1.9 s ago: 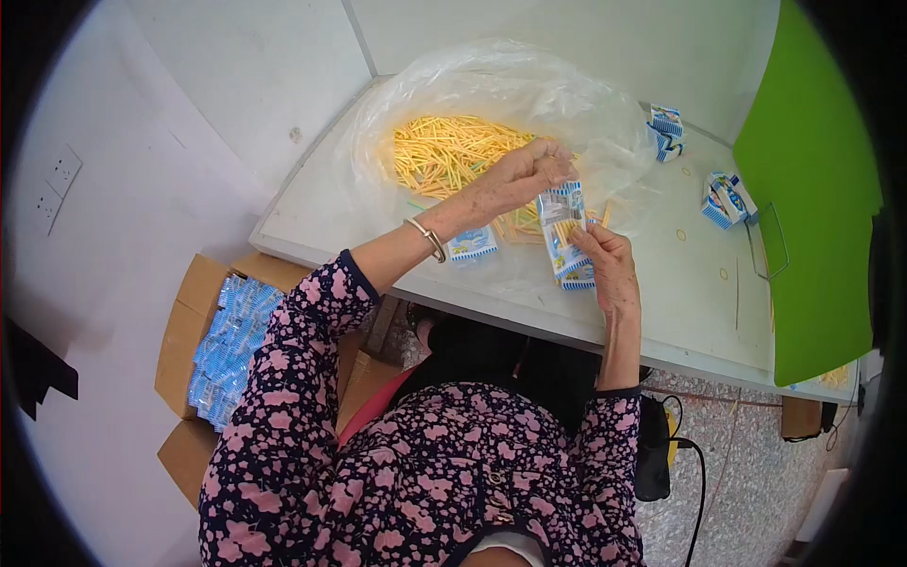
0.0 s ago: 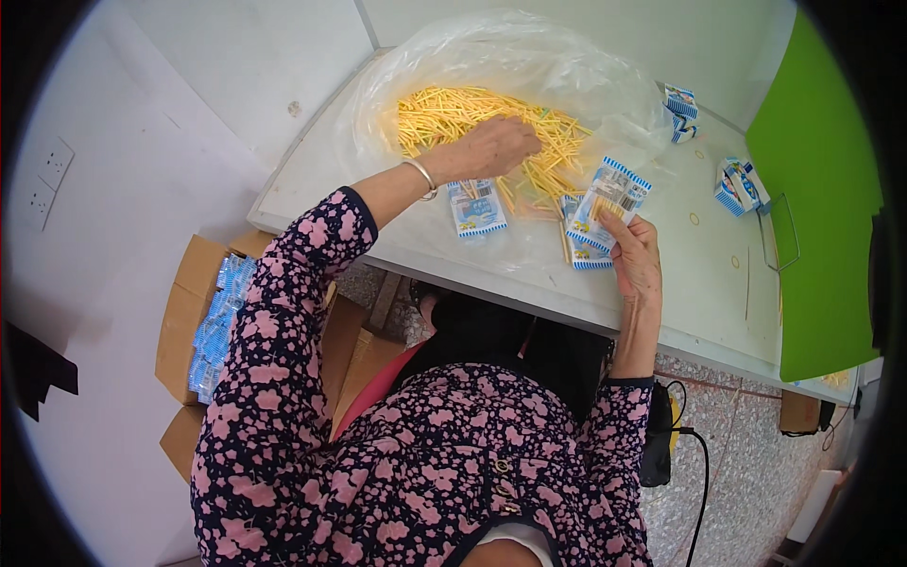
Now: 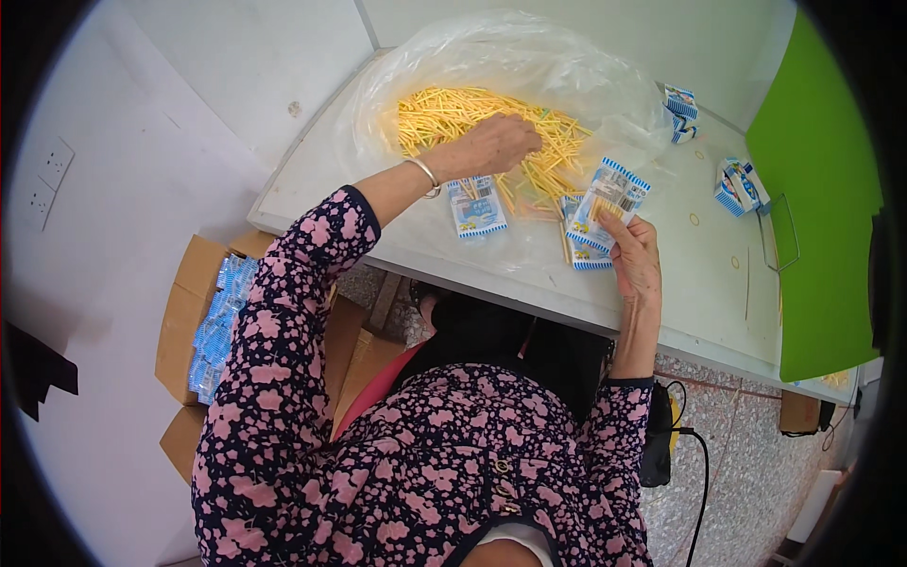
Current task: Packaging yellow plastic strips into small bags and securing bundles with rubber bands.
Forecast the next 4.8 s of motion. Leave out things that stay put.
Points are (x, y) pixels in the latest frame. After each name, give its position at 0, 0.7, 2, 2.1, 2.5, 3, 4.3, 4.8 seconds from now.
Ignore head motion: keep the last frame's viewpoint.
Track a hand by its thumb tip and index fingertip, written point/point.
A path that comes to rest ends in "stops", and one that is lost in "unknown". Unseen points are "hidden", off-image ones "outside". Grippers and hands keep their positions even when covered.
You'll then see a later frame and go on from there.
small blue and white plastic bag: (609, 203) (595, 215) (583, 224) (597, 218) (657, 237) stops
small blue and white plastic bag: (476, 204) (476, 204) (476, 204) (476, 204) (476, 204) (461, 180) (502, 226) (497, 232)
left hand: (526, 157)/(526, 156) (522, 153)/(527, 146) (601, 183)/(597, 187) (597, 170)/(594, 180) (479, 194)/(475, 168) (460, 168)/(464, 133) (488, 148)/(494, 133) (475, 147)/(510, 127)
right hand: (605, 213)/(596, 207) (591, 223)/(581, 220) (582, 227)/(573, 223) (598, 225)/(587, 221) (660, 239)/(683, 227) (525, 211)/(546, 188) (521, 222)/(525, 232) (516, 232)/(525, 240)

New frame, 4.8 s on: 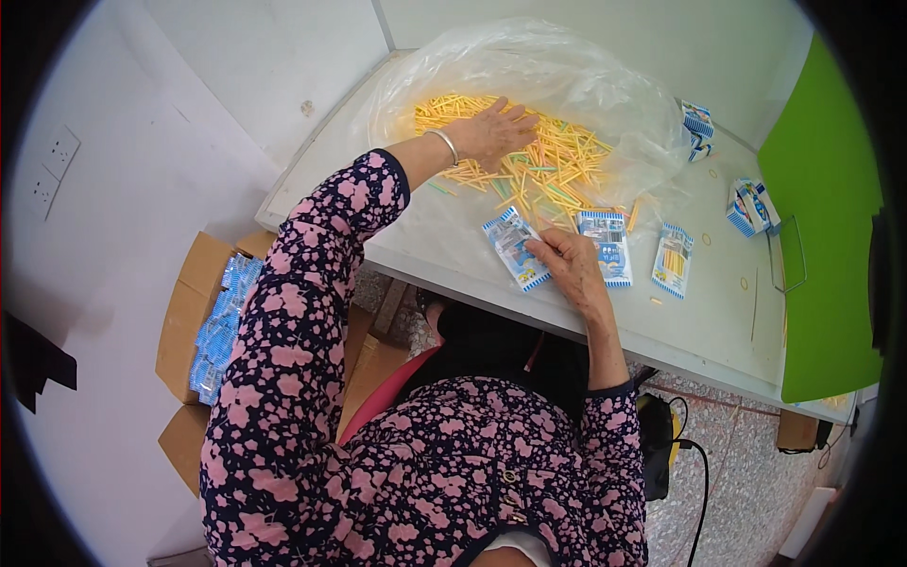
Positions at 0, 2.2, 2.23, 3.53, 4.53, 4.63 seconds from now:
small blue and white plastic bag: (517, 248) (565, 132) (560, 134) (616, 161) (572, 199) (570, 205)
bunch of yellow and green plastic strips: hidden (556, 193) (556, 193) (563, 176) (535, 109) (542, 117)
left hand: (493, 156)/(528, 138) (566, 184)/(574, 194) (567, 184)/(574, 195) (581, 170)/(586, 163) (549, 83)/(565, 109) (556, 92)/(568, 123)
right hand: (532, 246)/(541, 254) (578, 136)/(567, 134) (570, 135)/(560, 134) (605, 168)/(590, 153) (581, 196)/(571, 201) (578, 203)/(565, 206)

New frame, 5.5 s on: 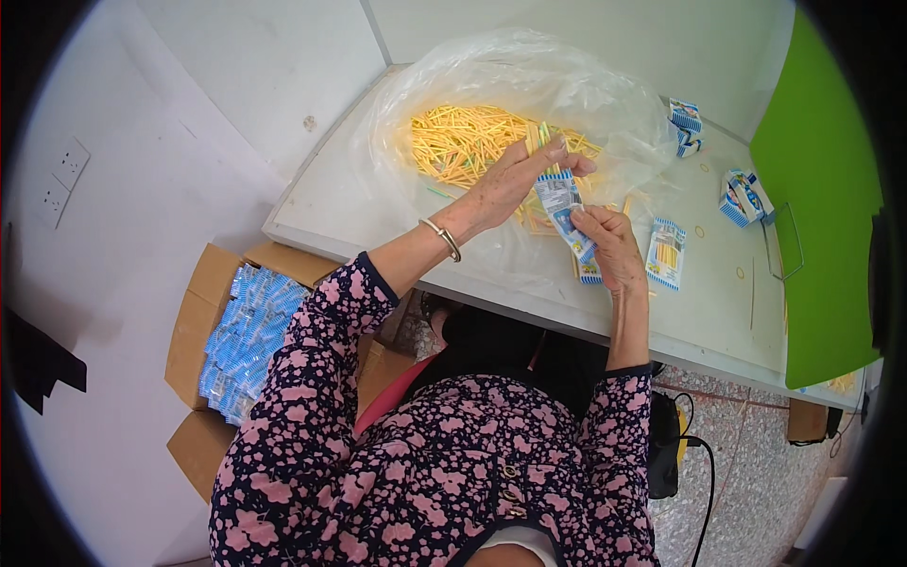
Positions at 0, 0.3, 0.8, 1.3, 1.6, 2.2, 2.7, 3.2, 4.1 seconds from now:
small blue and white plastic bag: (565, 214) (566, 214) (566, 202) (580, 199) (579, 200) (557, 214) (558, 216) stops
bunch of yellow and green plastic strips: (547, 155) (561, 194) hidden hidden hidden hidden hidden hidden hidden
single yellow plastic strip: hidden hidden hidden hidden hidden (536, 114) (554, 139) hidden hidden
left hand: (563, 139)/(583, 165) (566, 155)/(581, 162) (565, 174)/(571, 165) (496, 190)/(494, 185) (488, 183)/(489, 182) (531, 130)/(529, 141) (556, 160)/(556, 165) (526, 155)/(529, 151) (534, 142)/(548, 124)
right hand: (576, 211)/(564, 216) (575, 214)/(564, 217) (566, 210)/(557, 207) (581, 209)/(571, 206) (577, 209)/(571, 204) (559, 221)/(550, 220) (559, 224)/(548, 220) stops

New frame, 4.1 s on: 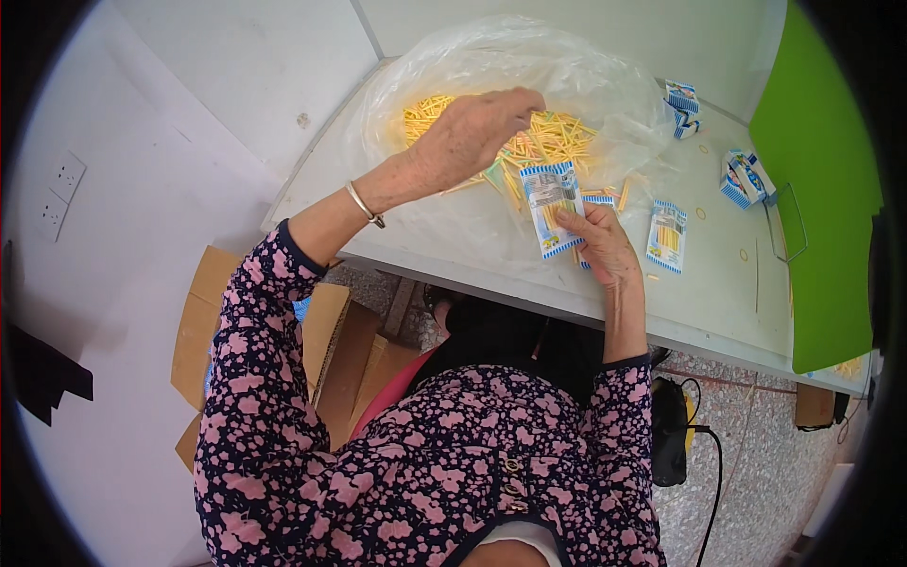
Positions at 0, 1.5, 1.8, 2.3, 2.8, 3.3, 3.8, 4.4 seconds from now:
small blue and white plastic bag: (554, 208) (558, 194) (563, 195) (667, 233) stops
small blue and white plastic bag: (595, 232) (595, 232) (595, 232) (595, 232) (595, 223) (575, 205) (524, 220) (515, 220)
left hand: (525, 126)/(539, 107) (568, 180)/(567, 157) (572, 180)/(572, 153) (561, 184)/(561, 169) (555, 180)/(557, 168) (583, 194)/(583, 186) (526, 195)/(523, 189) (420, 133)/(426, 127)
right hand: (559, 213)/(548, 209) (563, 208)/(552, 202) (564, 209)/(555, 204) (677, 235)/(682, 233) (614, 233)/(628, 232) (603, 203)/(605, 207) (543, 214)/(547, 228) (537, 219)/(553, 238)

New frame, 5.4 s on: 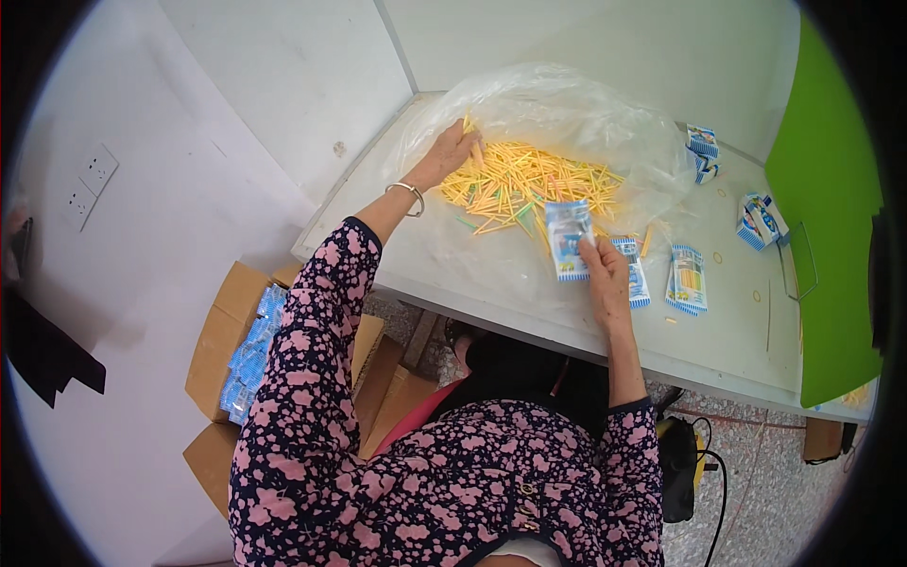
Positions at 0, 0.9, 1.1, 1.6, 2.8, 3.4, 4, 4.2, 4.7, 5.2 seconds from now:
small blue and white plastic bag: (571, 240) (606, 183) (604, 184) (601, 177) (583, 219) (582, 209) (592, 209) (602, 206) (663, 207) (651, 219)
bunch of yellow plastic strips: (471, 137) (566, 198) (565, 197) (552, 182) (566, 156) (582, 214) hidden hidden hidden hidden
left hand: (477, 139)/(473, 137) (578, 183)/(583, 187) (580, 187)/(586, 192) (561, 169)/(569, 176) (581, 143)/(598, 173) (584, 182)/(587, 174) (597, 196)/(601, 177) (605, 201)/(605, 173) (605, 271)/(620, 264) (535, 201)/(551, 195)
right hand: (581, 243)/(578, 258) (602, 194)/(592, 186) (601, 195)/(591, 187) (606, 184)/(600, 182) (595, 224)/(583, 221) (593, 215)/(584, 203) (592, 221)/(585, 215) (603, 217)/(594, 209) (663, 211)/(656, 203) (649, 225)/(641, 213)

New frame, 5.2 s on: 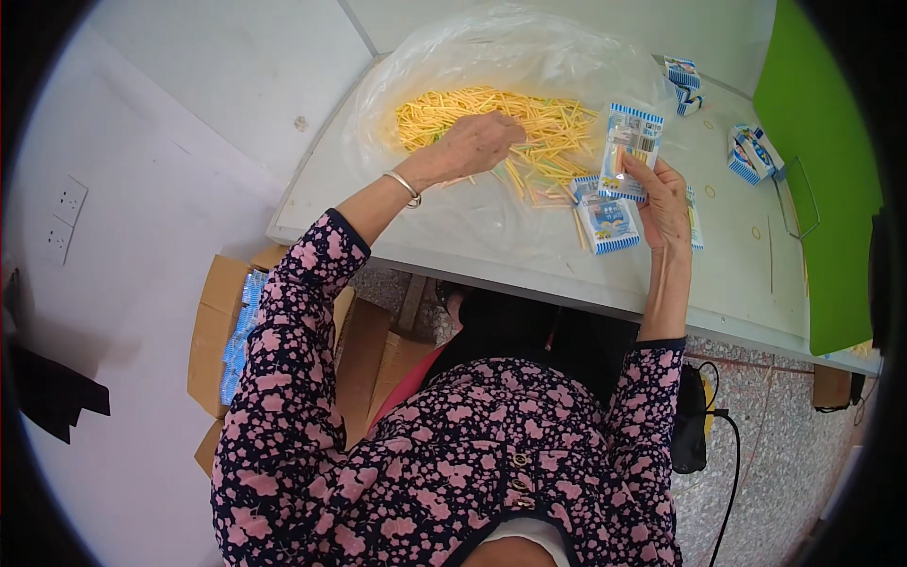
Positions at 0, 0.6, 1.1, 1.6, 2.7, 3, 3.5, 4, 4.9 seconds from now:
small blue and white plastic bag: (631, 152) (598, 165) (577, 178) (575, 191) (673, 208) (683, 211) stops
small blue and white plastic bag: (608, 217) (608, 217) (608, 217) (608, 217) (608, 217) (605, 212) (592, 185) (567, 181) (550, 190)
few yellow plastic strips: hidden hidden (561, 105) (568, 136) hidden hidden hidden hidden hidden
left hand: (504, 145)/(522, 137) (509, 108)/(518, 89) (565, 108)/(570, 91) (565, 118)/(570, 117) (565, 157)/(568, 155) (575, 160)/(575, 158) (588, 162)/(581, 160) (567, 166)/(556, 163) (450, 116)/(459, 104)
right hand: (631, 159)/(621, 147) (601, 173)/(591, 172) (582, 183)/(572, 184) (582, 189)/(571, 187) (685, 205)/(697, 204) (617, 215)/(635, 213) (620, 188)/(631, 185) (587, 185)/(585, 190) (576, 197)/(574, 205)

